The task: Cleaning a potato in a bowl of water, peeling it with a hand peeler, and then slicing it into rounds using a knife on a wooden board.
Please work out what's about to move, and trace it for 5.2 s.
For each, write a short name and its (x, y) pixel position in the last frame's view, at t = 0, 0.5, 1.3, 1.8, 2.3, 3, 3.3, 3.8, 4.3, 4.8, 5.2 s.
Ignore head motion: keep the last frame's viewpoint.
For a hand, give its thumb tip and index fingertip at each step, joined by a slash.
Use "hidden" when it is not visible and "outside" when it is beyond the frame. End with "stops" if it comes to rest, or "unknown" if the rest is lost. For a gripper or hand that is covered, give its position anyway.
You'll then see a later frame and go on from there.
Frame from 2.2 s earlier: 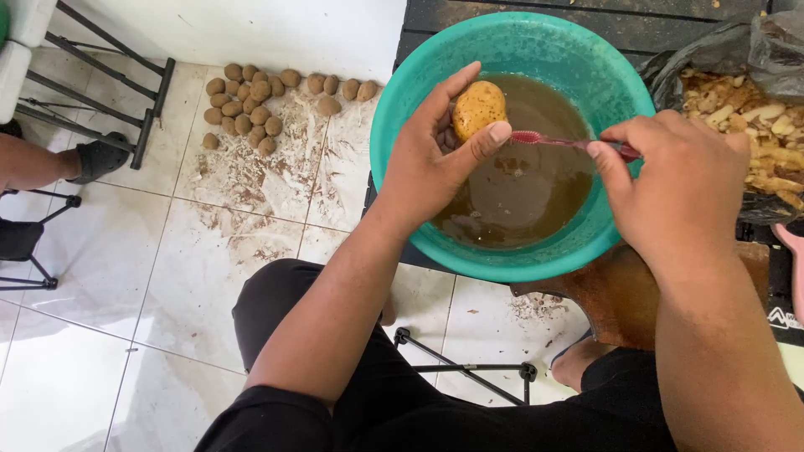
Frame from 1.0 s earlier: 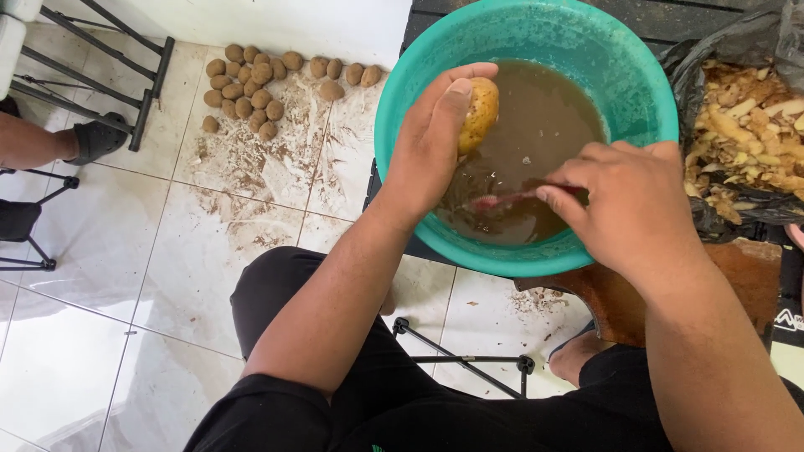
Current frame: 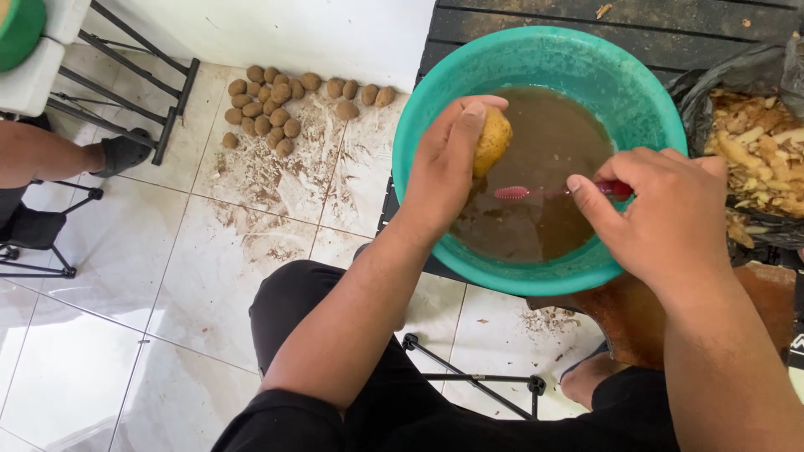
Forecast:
yellow-brown potato: (490, 139) (477, 133) (498, 153) (510, 154) (512, 153) (522, 171) (511, 166) (516, 159) (506, 167) (491, 143) (473, 134)
red toothbrush: (563, 191) (548, 213) (569, 181) (580, 177) (562, 179) (599, 161) (585, 167) (572, 175) (599, 161) (606, 154) (553, 205)
left hand: (473, 107)/(506, 111) (501, 117)/(504, 115) (479, 118)/(525, 129) (492, 125)/(519, 130) (494, 124)/(523, 123) (518, 132)/(559, 137) (500, 136)/(538, 150) (517, 133)/(542, 129) (495, 131)/(541, 140) (485, 108)/(508, 98) (458, 105)/(495, 99)
right hand: (573, 180)/(599, 195) (549, 209)/(589, 211) (589, 165)/(618, 190) (599, 160)/(636, 183) (576, 177)/(614, 173) (612, 141)/(645, 170) (594, 150)/(622, 172) (587, 160)/(617, 179) (612, 142)/(638, 167) (608, 136)/(658, 162) (551, 194)/(595, 206)

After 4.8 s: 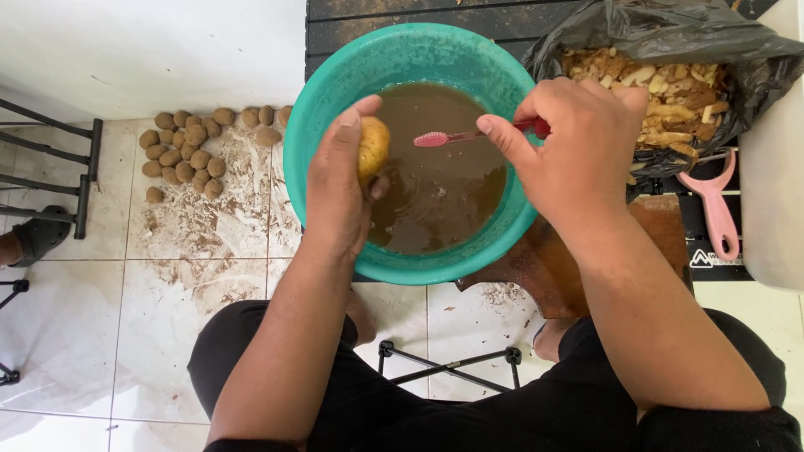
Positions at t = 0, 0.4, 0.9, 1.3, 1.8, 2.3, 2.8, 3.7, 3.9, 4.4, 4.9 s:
yellow-brown potato: (372, 148) (352, 143) (365, 148) (385, 151) (370, 151) (379, 162) (375, 151) (360, 145) (357, 138) (388, 161) (390, 164)
red toothbrush: (480, 134) (453, 191) (447, 168) (448, 159) (452, 153) (461, 144) (472, 135) (453, 204) (462, 156) (459, 157) (470, 140)
left hand: (349, 118)/(378, 101) (324, 120)/(364, 105) (323, 113)/(368, 115) (339, 121)/(385, 129) (324, 117)/(373, 124) (341, 119)/(411, 141) (354, 115)/(386, 120) (339, 110)/(362, 105) (350, 124)/(359, 104) (357, 131)/(403, 135) (362, 125)/(413, 135)
right hand: (475, 118)/(525, 131) (449, 181)/(490, 183) (455, 151)/(489, 157) (457, 151)/(491, 144) (454, 142)/(491, 139) (471, 127)/(499, 139) (483, 117)/(513, 132) (462, 190)/(482, 188) (474, 144)/(495, 145) (465, 138)/(501, 148) (478, 121)/(512, 138)

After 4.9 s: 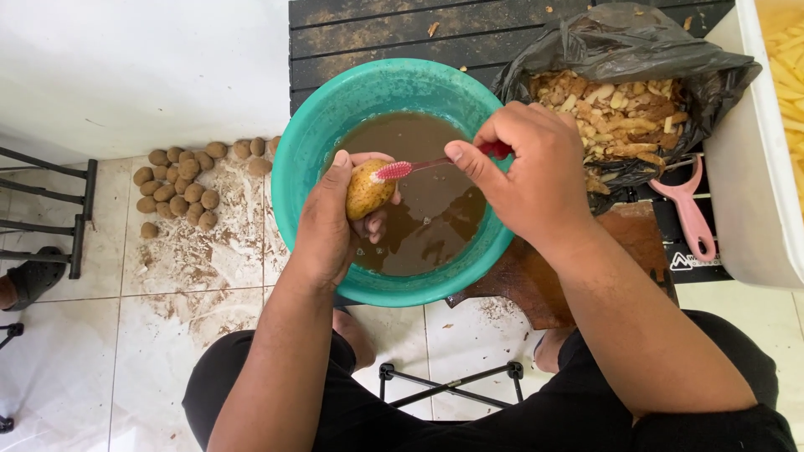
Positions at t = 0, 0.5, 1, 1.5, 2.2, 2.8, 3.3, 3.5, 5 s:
yellow-brown potato: (369, 188) (372, 187) (375, 186) (369, 186) (346, 165) (366, 169) (365, 181) (362, 174) (363, 183)
red toothbrush: (442, 161) (423, 182) (414, 188) (435, 171) (431, 216) (426, 174) (415, 172) (416, 162) (407, 185)
left hand: (340, 154)/(390, 160) (342, 152)/(390, 160) (345, 154)/(392, 162) (343, 150)/(389, 166) (336, 148)/(347, 129) (386, 189)/(373, 135) (401, 195)/(381, 157) (387, 176)/(378, 151) (322, 148)/(397, 172)
right hand: (448, 144)/(482, 157) (425, 166)/(458, 173) (416, 177)/(452, 179) (441, 156)/(476, 167) (431, 207)/(455, 200) (442, 162)/(458, 168) (429, 164)/(445, 176) (438, 154)/(453, 170) (420, 179)/(433, 183)

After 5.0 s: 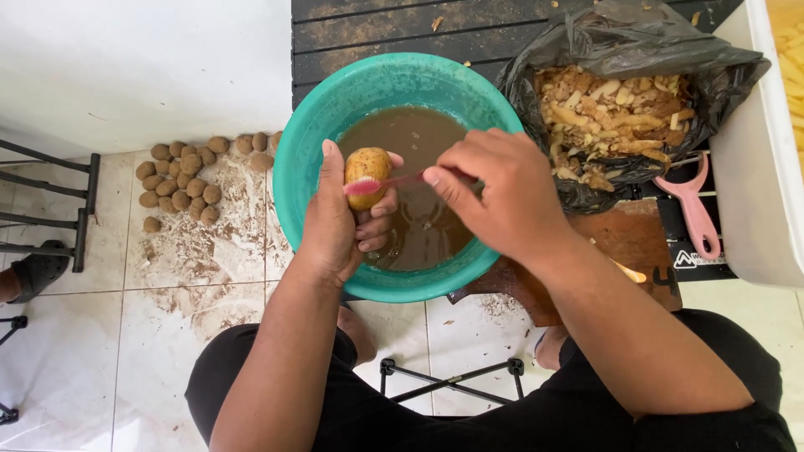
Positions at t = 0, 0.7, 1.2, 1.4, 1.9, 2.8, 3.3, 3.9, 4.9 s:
yellow-brown potato: (367, 177) (367, 173) (368, 178) (369, 181) (373, 180) (378, 167) (363, 154) (341, 160) (370, 192)
red toothbrush: (411, 180) (403, 177) (407, 174) (413, 170) (411, 175) (535, 219) (480, 193) (439, 173) (434, 168)
left hand: (326, 141)/(401, 166) (328, 138)/(400, 163) (338, 144)/(396, 169) (341, 147)/(396, 171) (344, 144)/(399, 170) (374, 150)/(377, 148) (391, 169)/(363, 130) (361, 162)/(347, 139) (347, 163)/(397, 164)
right hand: (425, 173)/(438, 178) (426, 169)/(437, 176) (427, 167)/(435, 177) (428, 164)/(438, 171) (426, 168)/(441, 177) (562, 233)/(560, 221) (497, 201)/(499, 189) (459, 181)/(464, 176) (453, 149)/(477, 165)

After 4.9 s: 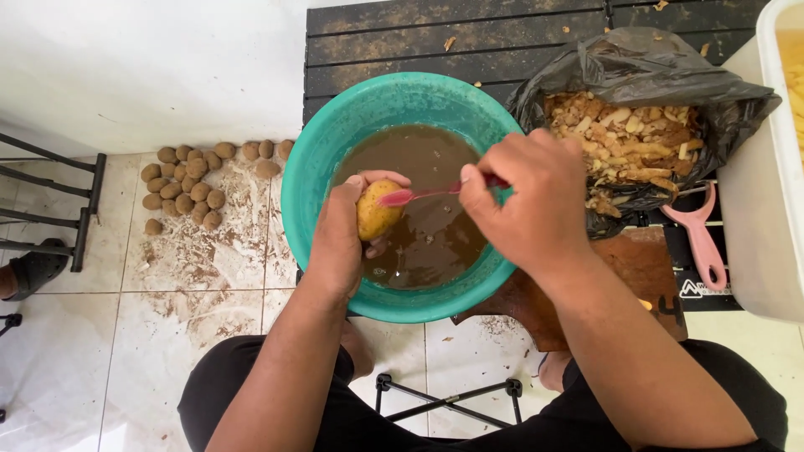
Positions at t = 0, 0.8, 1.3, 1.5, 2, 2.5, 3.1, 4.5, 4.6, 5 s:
yellow-brown potato: (378, 210) (370, 198) (376, 196) (378, 194) (385, 189) (388, 190) (387, 196) (409, 213) (461, 204) (651, 129)
red toothbrush: (443, 190) (527, 161) (551, 191) (556, 200) stops
pink Y-shaped peeler: (697, 232) (697, 232) (697, 232) (694, 226) (685, 211) (707, 211) (670, 123) (766, 133) (743, 132) (696, 138)
left hand: (356, 181)/(406, 183) (330, 159)/(395, 165) (347, 172)/(388, 157) (353, 170)/(388, 154) (358, 165)/(376, 155) (371, 170)/(380, 164) (368, 175)/(379, 173) (410, 187)/(423, 183) (459, 165)/(481, 172) (669, 143)/(705, 69)
right hand: (463, 172)/(486, 188) (545, 150)/(568, 165) (568, 184)/(577, 196) (626, 173)/(627, 175) (680, 245)/(689, 217) (678, 249)/(709, 232) (668, 137)/(692, 134) (753, 147)/(744, 122) (737, 143)/(721, 111) (710, 145)/(658, 127)

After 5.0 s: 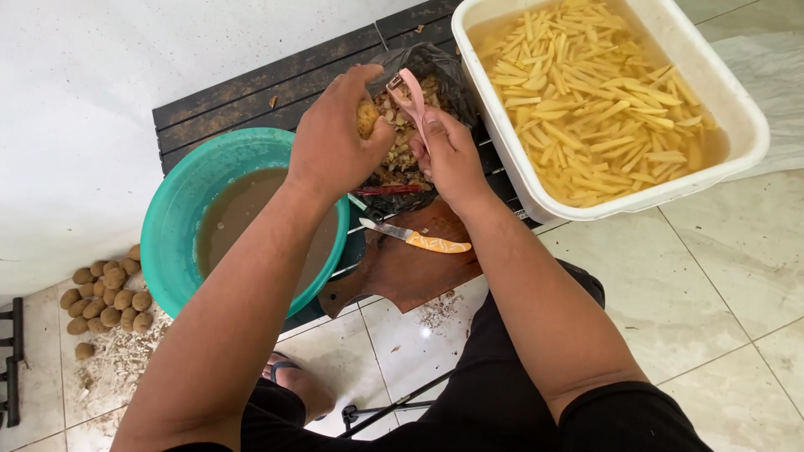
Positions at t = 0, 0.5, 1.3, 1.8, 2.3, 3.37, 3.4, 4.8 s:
yellow-brown potato: (367, 118) (371, 102) (356, 81) (337, 48) (336, 43) (375, 92) (375, 91) (358, 82)
pink Y-shaped peeler: (417, 113) (425, 105) (429, 102) (440, 97) (437, 91) (422, 103) (421, 103) (390, 120)
black plastic bag of peels: (404, 128) (404, 128) (404, 128) (392, 124) (397, 121) (450, 125) stops
left hand: (380, 123)/(378, 70) (395, 102)/(381, 78) (334, 51)/(360, 70) (315, 12)/(337, 37) outside/(338, 30) (366, 51)/(384, 82) (365, 51)/(386, 83) (334, 59)/(367, 69)
right hand: (426, 115)/(402, 114) (434, 111)/(410, 110) (432, 113)/(420, 89) (446, 109)/(432, 89) (443, 104)/(426, 97) (417, 111)/(408, 86) (416, 111)/(408, 85) (391, 131)/(383, 105)

